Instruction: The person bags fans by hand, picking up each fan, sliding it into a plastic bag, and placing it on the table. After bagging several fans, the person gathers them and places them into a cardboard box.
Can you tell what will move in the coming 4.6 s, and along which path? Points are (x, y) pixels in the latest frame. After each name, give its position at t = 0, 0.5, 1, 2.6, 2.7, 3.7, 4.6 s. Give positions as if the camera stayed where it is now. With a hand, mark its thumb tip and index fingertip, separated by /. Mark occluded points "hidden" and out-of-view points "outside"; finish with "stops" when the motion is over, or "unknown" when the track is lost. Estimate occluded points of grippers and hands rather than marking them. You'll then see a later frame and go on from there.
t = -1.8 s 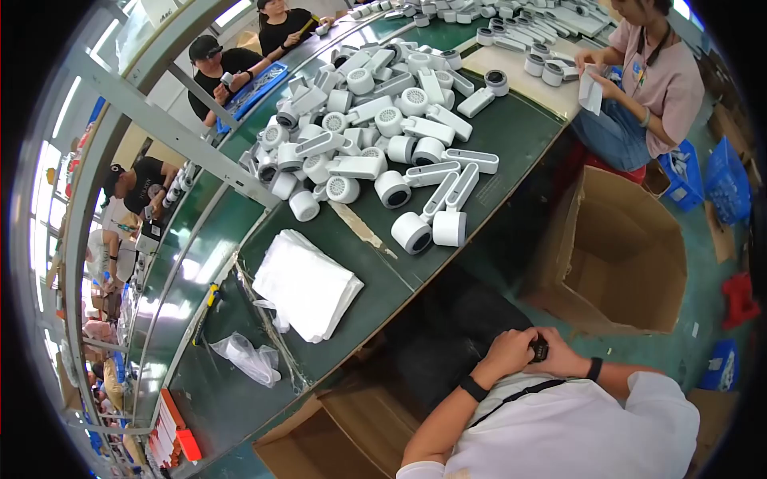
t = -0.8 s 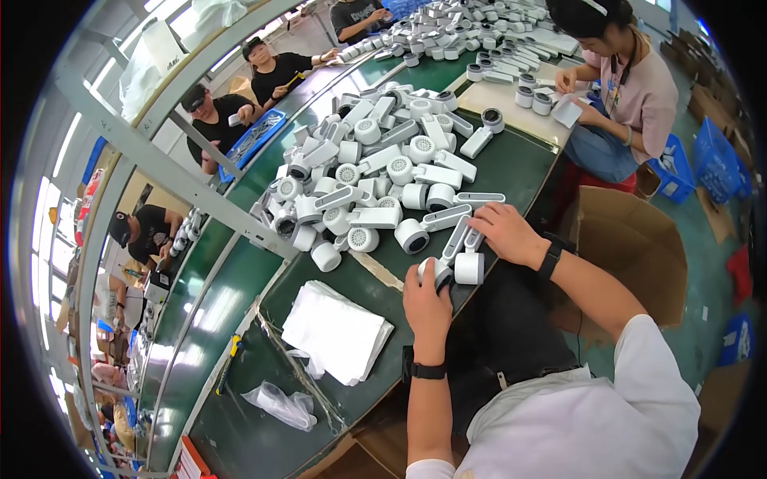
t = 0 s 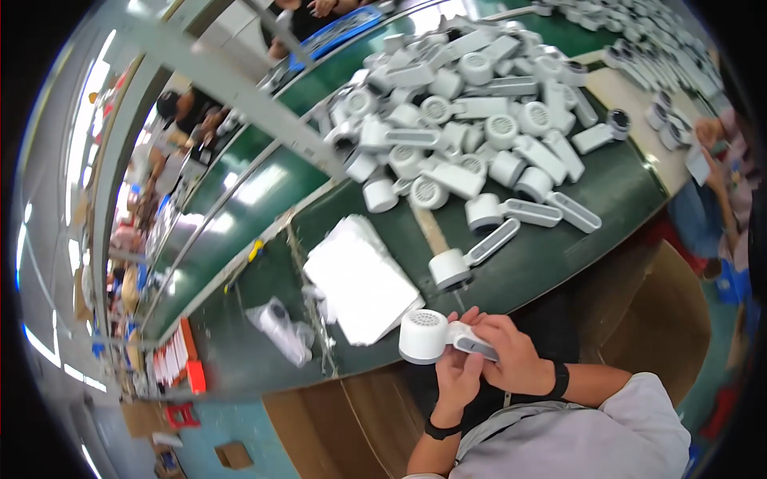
white handheld fan: (443, 336) (403, 366) (451, 326) (461, 314) (461, 314) (448, 339) (427, 339)
clear plastic bag: hidden hidden hidden (364, 292) (365, 291) (383, 307) (389, 327)
left hand: (478, 352)/(456, 312) (431, 372)/(421, 343) (407, 350)/(383, 315) (378, 302)/(375, 297) (380, 303)/(376, 298) (381, 314)/(381, 305) (379, 339)/(383, 331)
right hand: (476, 356)/(475, 330) (440, 392)/(427, 372) (467, 353)/(459, 336) (468, 359)/(466, 329) (468, 359)/(466, 329) (464, 371)/(456, 342) (453, 362)/(427, 326)

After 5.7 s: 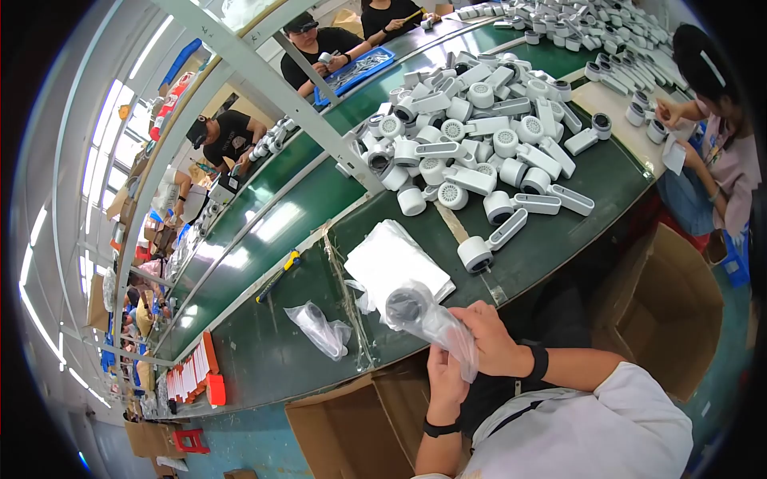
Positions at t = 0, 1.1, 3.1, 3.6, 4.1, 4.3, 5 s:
white handheld fan: (431, 323) (297, 340) stops
white handheld fan: (490, 243) (483, 254) (458, 296) (450, 309) (280, 382) (278, 362) (288, 351)
clear plastic bag: (435, 327) (297, 340) stops
clear plastic bag: hidden hidden (460, 295) (447, 307) (278, 380) (276, 360) (288, 351)
left hand: (454, 345)/(446, 325) (333, 338)/(317, 339) (491, 344)/(489, 340) (466, 340)/(467, 317) (309, 388)/(303, 387) (297, 368)/(289, 373) (422, 293)/(410, 286)
right hand: (454, 332)/(450, 309) (501, 269)/(496, 251) (467, 310)/(472, 272) (472, 310)/(471, 305) (473, 334)/(468, 330) (481, 319)/(477, 314) (541, 217)/(537, 197)

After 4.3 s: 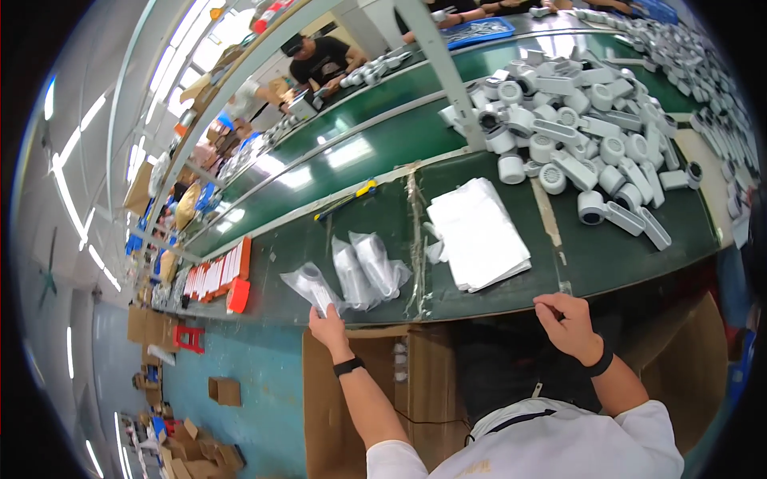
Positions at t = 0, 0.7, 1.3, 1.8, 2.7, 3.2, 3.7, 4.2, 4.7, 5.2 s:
white handheld fan: (315, 291) (332, 281) stops
white handheld fan: (608, 213) (601, 215) (576, 254) (544, 252) (549, 250) (555, 251) (555, 252) (572, 270) (551, 313) (548, 284)
clear plastic bag: (314, 289) (332, 281) stops
clear plastic bag: hidden hidden (496, 256) (517, 263) (521, 268) (523, 267) (517, 272) (525, 278) (540, 270) (542, 261)
left hand: (330, 302)/(319, 306) (487, 264)/(479, 254) (486, 261)/(486, 257) (509, 273)/(512, 273) (504, 277)/(508, 274) (504, 279)/(506, 274) (491, 282)/(496, 279) (487, 272)/(491, 271) (512, 288)/(512, 285) (548, 318)/(550, 310)
right hand: (541, 307)/(538, 301) (615, 231)/(618, 212) (560, 295)/(560, 272) (520, 285)/(527, 272) (524, 286)/(531, 270) (527, 284)/(530, 270) (528, 284)/(533, 271) (555, 299)/(556, 285) (556, 330)/(538, 290) (548, 299)/(546, 271)

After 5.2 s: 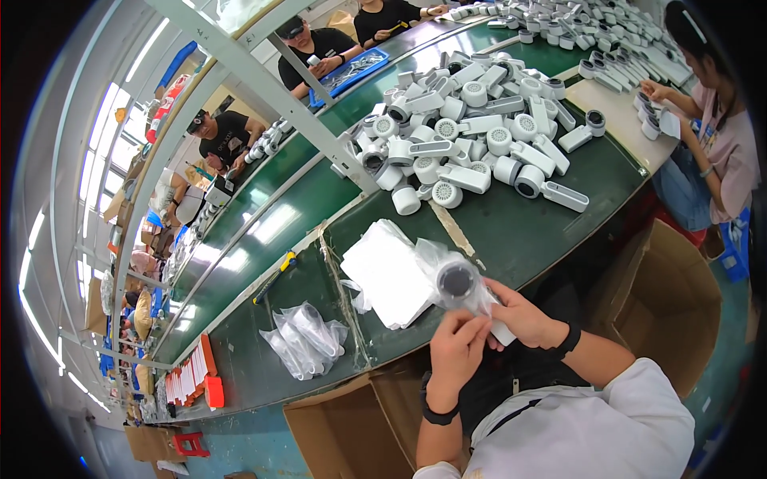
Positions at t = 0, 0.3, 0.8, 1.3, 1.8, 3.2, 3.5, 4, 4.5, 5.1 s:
white handheld fan: (471, 296) (470, 296) (415, 335) (263, 377) (273, 359) stops
white handheld fan: (548, 190) (548, 190) (548, 190) (548, 190) (548, 190) (466, 328) (459, 314) (462, 281) (391, 333) (271, 371)
clear plastic bag: (454, 279) (470, 296) (418, 332) (262, 375) (273, 359) stops
clear plastic bag: hidden hidden hidden hidden hidden (430, 292) (430, 301) (462, 281) (402, 328) (269, 369)
left hand: (486, 325)/(484, 318) (457, 327)/(461, 316) (432, 354)/(439, 325) (284, 386)/(274, 386) (273, 364)/(265, 369) (420, 298)/(421, 297) (419, 311)/(420, 312) (490, 344)/(490, 341) (413, 351)/(410, 336) (282, 377)/(271, 381)
right hand: (481, 306)/(473, 280) (480, 299)/(472, 275) (476, 300)/(467, 290) (493, 304)/(489, 300) (579, 213)/(584, 196) (487, 336)/(469, 289) (478, 327)/(454, 301) (468, 303)/(464, 273) (467, 310)/(465, 305) (508, 314)/(503, 311)

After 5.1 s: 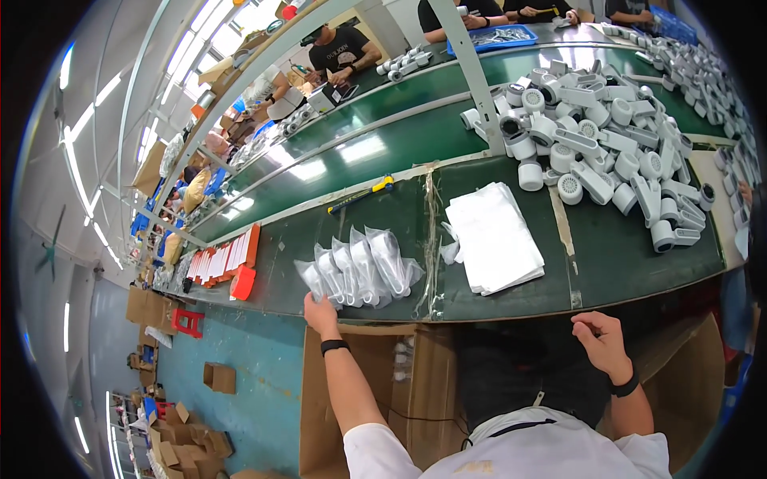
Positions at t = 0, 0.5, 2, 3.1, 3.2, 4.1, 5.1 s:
white handheld fan: (364, 267) (365, 266) (361, 249) stops
white handheld fan: (346, 271) (346, 266) (347, 257) stops
white handheld fan: (330, 274) (330, 270) (334, 258) stops
white fan in a plastic bag: (389, 262) (390, 262) (377, 253) (374, 252) (374, 252) (377, 252) (376, 259)
left hand: (324, 294)/(310, 293) (383, 273)/(352, 266) (372, 273)/(343, 274) (374, 270)/(348, 273) unknown
right hand: (578, 326)/(574, 321) (572, 277)/(570, 278) (570, 281)/(573, 282) (458, 323)/(459, 320) stops

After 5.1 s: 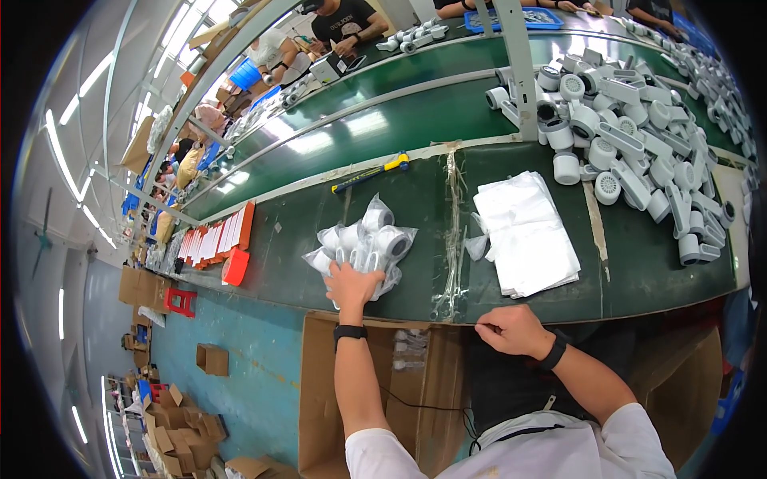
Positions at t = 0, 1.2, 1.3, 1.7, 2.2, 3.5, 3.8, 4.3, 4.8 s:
white handheld fan: (621, 174) hidden hidden hidden hidden (609, 168) (623, 219) (590, 257) (582, 234)
white fan in a plastic bag: (388, 250) (436, 377) (447, 368) hidden hidden hidden hidden hidden hidden
clear plastic bag: hidden hidden hidden hidden hidden (524, 234) (527, 241) (542, 260) (540, 263)
left hand: (378, 276)/(347, 269) (439, 387)/(431, 396) (452, 380)/(444, 389) (464, 366)/(450, 360) (378, 358)/(377, 355) (531, 271)/(524, 264) (526, 254)/(520, 250) (539, 261)/(537, 249) (531, 258)/(527, 249)
right hand: (481, 328)/(482, 326) (437, 326)/(426, 317) (441, 326)/(430, 318) (436, 332)/(425, 319) (424, 329)/(424, 314) (624, 201)/(627, 181) (632, 260)/(630, 238) (570, 298)/(577, 271) (567, 267)/(580, 250)

